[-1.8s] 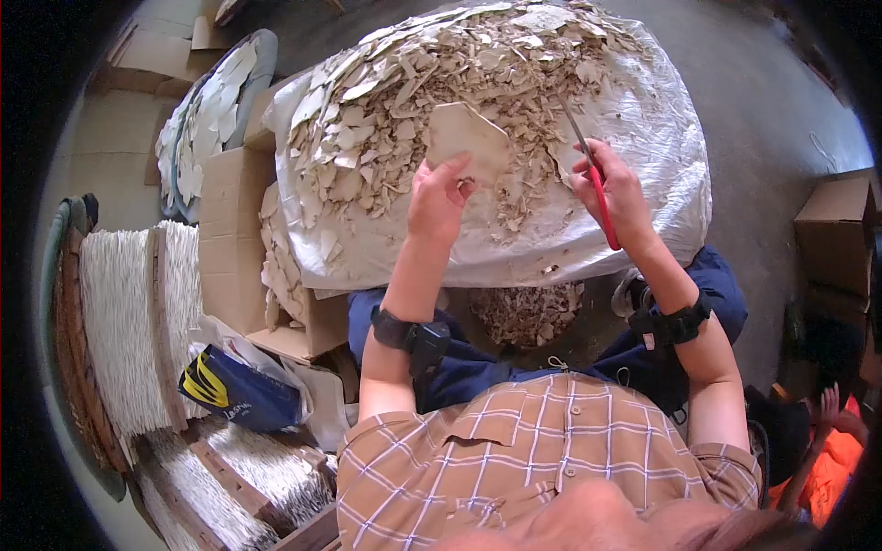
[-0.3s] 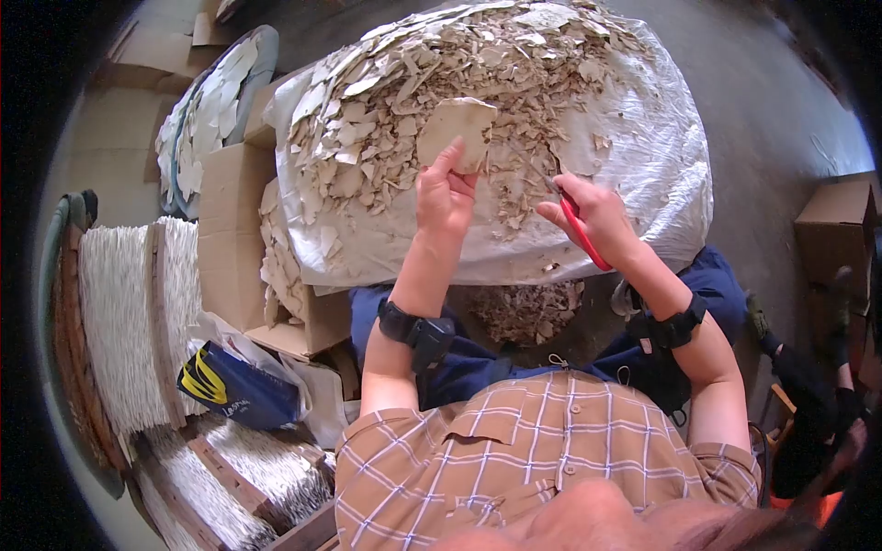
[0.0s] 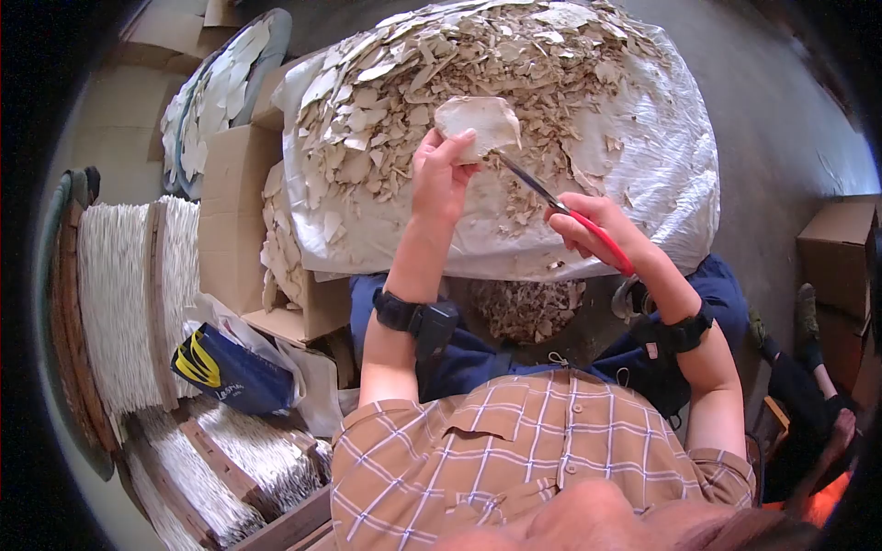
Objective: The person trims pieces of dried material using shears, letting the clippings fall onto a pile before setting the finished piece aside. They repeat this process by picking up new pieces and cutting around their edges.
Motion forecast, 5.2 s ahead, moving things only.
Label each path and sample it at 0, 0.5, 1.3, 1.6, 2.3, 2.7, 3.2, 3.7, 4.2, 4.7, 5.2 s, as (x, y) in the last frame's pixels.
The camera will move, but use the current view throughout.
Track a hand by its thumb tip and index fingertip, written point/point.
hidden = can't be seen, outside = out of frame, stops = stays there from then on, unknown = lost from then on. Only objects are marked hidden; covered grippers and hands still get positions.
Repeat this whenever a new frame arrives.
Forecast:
red-handled shears: (565, 211) (572, 221) (589, 204) (600, 154) (619, 153) (642, 150) (687, 157) (681, 152) (634, 159) (613, 154) (625, 149)
angular beige dried slice: (478, 127) (505, 139) (463, 119) (530, 148) (328, 170) hidden hidden hidden hidden hidden hidden
smooth white dried slice: hidden hidden hidden hidden hidden hidden hidden (528, 65) (470, 87) (559, 141) (537, 130)
left hand: (464, 131)/(460, 120) (495, 144)/(489, 125) (465, 127)/(462, 119) (536, 159)/(528, 138) (334, 178)/(339, 174) (377, 151)/(383, 148) (503, 89)/(513, 92) (516, 66)/(516, 74) (444, 95)/(446, 101) (527, 145)/(531, 144) (504, 134)/(501, 133)
right hand: (552, 219)/(555, 222) (560, 230)/(565, 243) (568, 200)/(578, 181) (569, 161)/(577, 140) (592, 157)/(599, 143) (620, 158)/(621, 140) (667, 156)/(666, 140) (662, 152)/(660, 135) (610, 162)/(613, 151) (589, 163)/(588, 148) (605, 136)/(595, 142)

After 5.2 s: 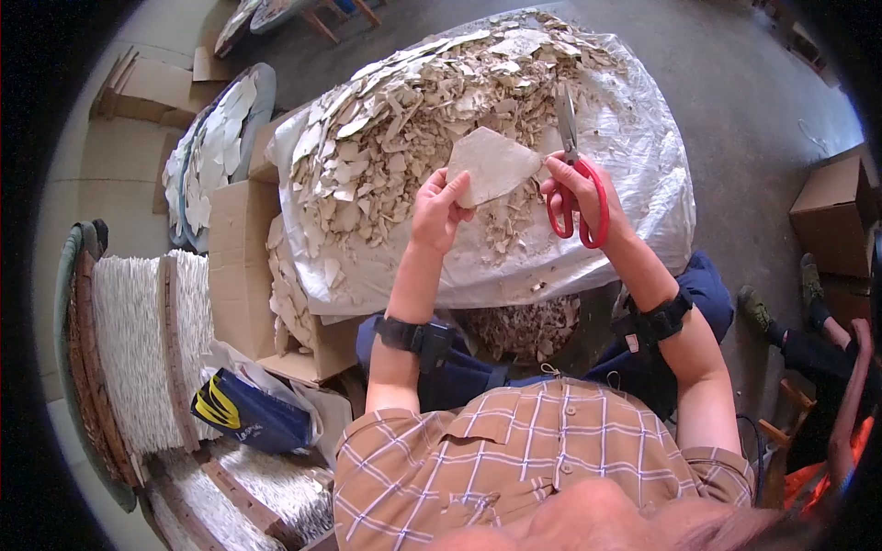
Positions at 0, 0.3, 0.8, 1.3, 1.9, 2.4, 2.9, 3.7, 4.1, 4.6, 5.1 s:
red-handled shears: (573, 168) (553, 174) (527, 198) (536, 189) (583, 181) (560, 182) (553, 161) (529, 204) stops
smooth white dried slice: (492, 165) (455, 156) (452, 178) hidden hidden hidden hidden hidden hidden hidden hidden
brown-spotted dried slice: hidden hidden hidden hidden (472, 106) (445, 135) (494, 176) (451, 168) (445, 172) (443, 175) (441, 168)
left hand: (465, 174)/(464, 172) (450, 178)/(452, 168) (444, 190)/(450, 187) (373, 184)/(380, 176) (466, 107)/(477, 110) (424, 151)/(431, 154) (484, 173)/(491, 164) (450, 169)/(447, 154) (450, 169)/(441, 153) stops
right hand: (551, 160)/(546, 167) (526, 174)/(530, 174) (507, 206)/(511, 205) (515, 197)/(517, 195) (560, 186)/(562, 175) (539, 194)/(544, 182) (528, 181)/(529, 164) (506, 211)/(526, 200) (507, 215)/(529, 195) (511, 224)/(528, 203) (506, 222)/(531, 204)

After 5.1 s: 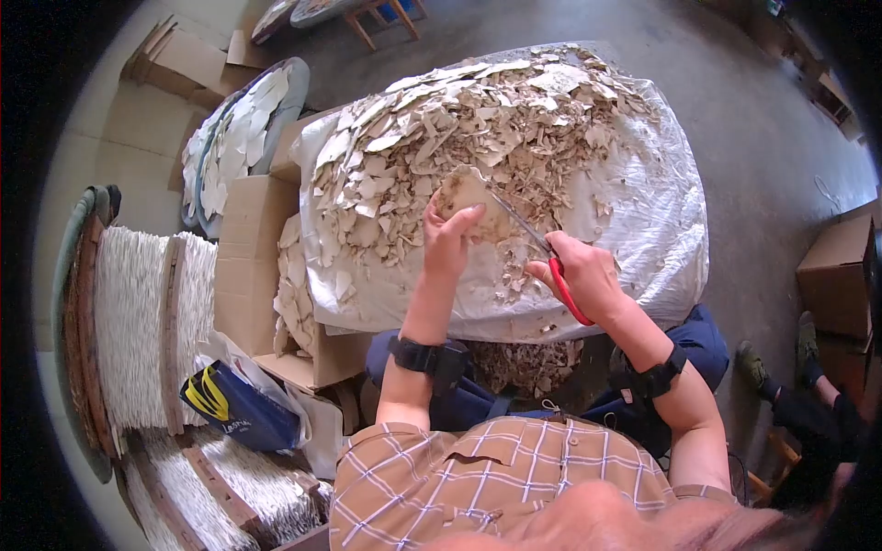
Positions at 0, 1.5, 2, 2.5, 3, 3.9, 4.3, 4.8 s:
brown-spotted dried slice: (473, 204) (477, 213) (483, 229) (497, 195) (472, 208) (481, 203) (478, 207) (481, 214)
left hand: (476, 210)/(470, 188) (470, 205)/(454, 189) (490, 225)/(489, 205) (499, 218)/(496, 195) (475, 208)/(472, 204) (484, 207)/(487, 204) stops
right hand: (530, 268)/(556, 253) (522, 259)/(547, 250) (538, 263)/(556, 235) (536, 251)/(559, 245) (526, 266)/(545, 249) (530, 260)/(552, 237) stops

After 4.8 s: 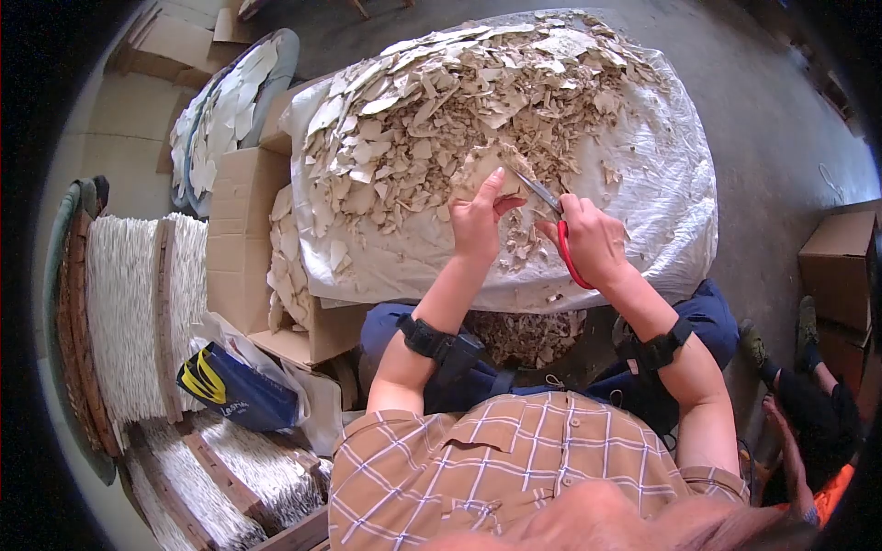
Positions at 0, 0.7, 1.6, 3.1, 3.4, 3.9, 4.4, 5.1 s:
brown-spotted dried slice: (488, 176) (478, 171) (485, 175) (513, 190) (495, 174) (494, 177) (485, 169) (480, 168)
left hand: (497, 173)/(500, 170) (490, 170)/(491, 166) (489, 167)/(493, 158) (525, 196)/(528, 182) (509, 185)/(507, 174) (511, 193)/(508, 172) (497, 180)/(494, 159) (489, 175)/(481, 154)
right hand: (542, 224)/(569, 213) (536, 220)/(559, 206) (535, 231)/(545, 221) (545, 229)/(566, 204) (551, 217)/(573, 195) (550, 227)/(570, 208) (551, 219)/(577, 209) (546, 230)/(567, 218)

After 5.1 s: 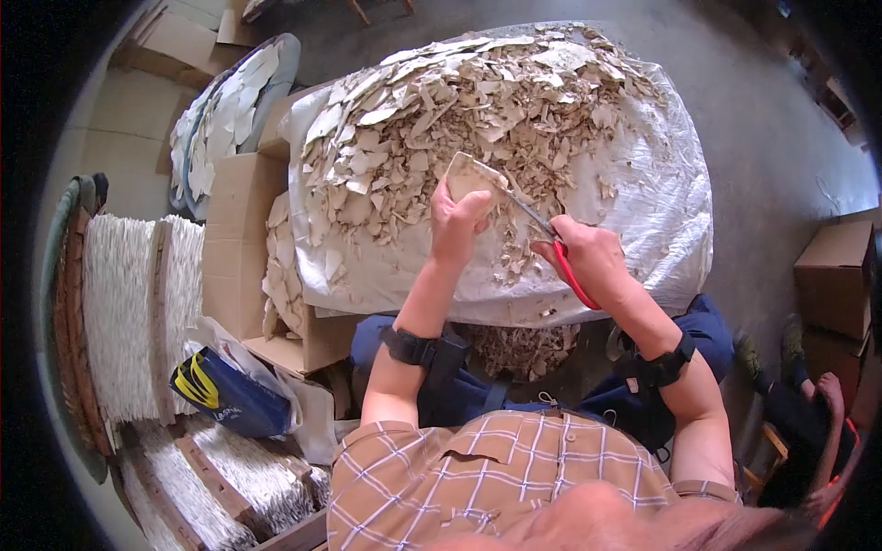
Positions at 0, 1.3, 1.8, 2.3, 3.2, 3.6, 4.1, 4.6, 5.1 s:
red-handled shears: (554, 240) (567, 214) (590, 202) (597, 205) (587, 204) (597, 191) (577, 192) (563, 211) (568, 222)
large rounded cream dried slice: hidden hidden hidden hidden (472, 176) (490, 163) (517, 212) (473, 175) (475, 178)
left hand: (485, 191)/(477, 169) (474, 155)/(488, 151) (471, 141)/(482, 144) (489, 128)/(490, 137) (469, 156)/(456, 153) (469, 156)/(476, 146) (516, 203)/(519, 190) (463, 162)/(468, 151) (466, 164)/(471, 154)
right hand: (540, 246)/(561, 234) (571, 226)/(577, 216) (601, 229)/(609, 217) (587, 207)/(609, 199) (584, 204)/(602, 200) (572, 195)/(581, 184) (556, 206)/(569, 180) (546, 218)/(568, 193) (547, 226)/(569, 221)

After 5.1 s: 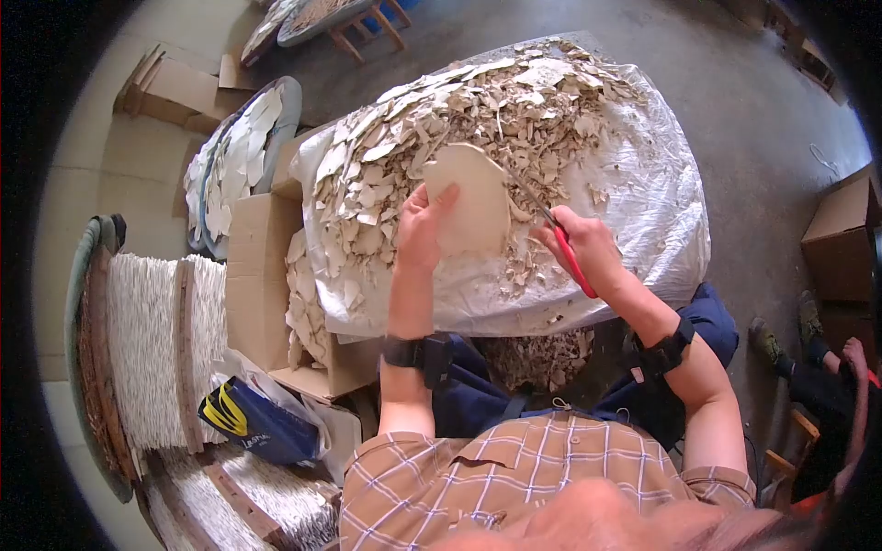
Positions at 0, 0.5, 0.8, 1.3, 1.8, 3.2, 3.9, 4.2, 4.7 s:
red-handled shears: (555, 229) (552, 234) (551, 226) (555, 228) (569, 222) (619, 223) (615, 215) (609, 209) (592, 211)
large rounded cream dried slice: (466, 200) (445, 177) (469, 180) (472, 181) (337, 213) hidden hidden hidden hidden
thin pale dried slice: hidden hidden hidden hidden hidden hidden (497, 150) (506, 171) (517, 171)
brown-edged dried slice: hidden hidden hidden hidden hidden hidden (517, 168) (540, 193) (540, 193)
left hand: (456, 188)/(460, 179) (431, 185)/(429, 173) (454, 188)/(458, 176) (458, 189)/(462, 178) (330, 228)/(336, 223) (552, 127)/(546, 106) (473, 155)/(462, 148) (490, 166)/(482, 153) (499, 173)/(496, 164)
right hand: (536, 235)/(557, 228) (531, 240)/(551, 223) (531, 231)/(550, 212) (530, 228)/(551, 229) (549, 215)/(558, 233) (604, 217)/(601, 231) (598, 207)/(595, 222) (593, 206)/(593, 224) (574, 209)/(578, 217)

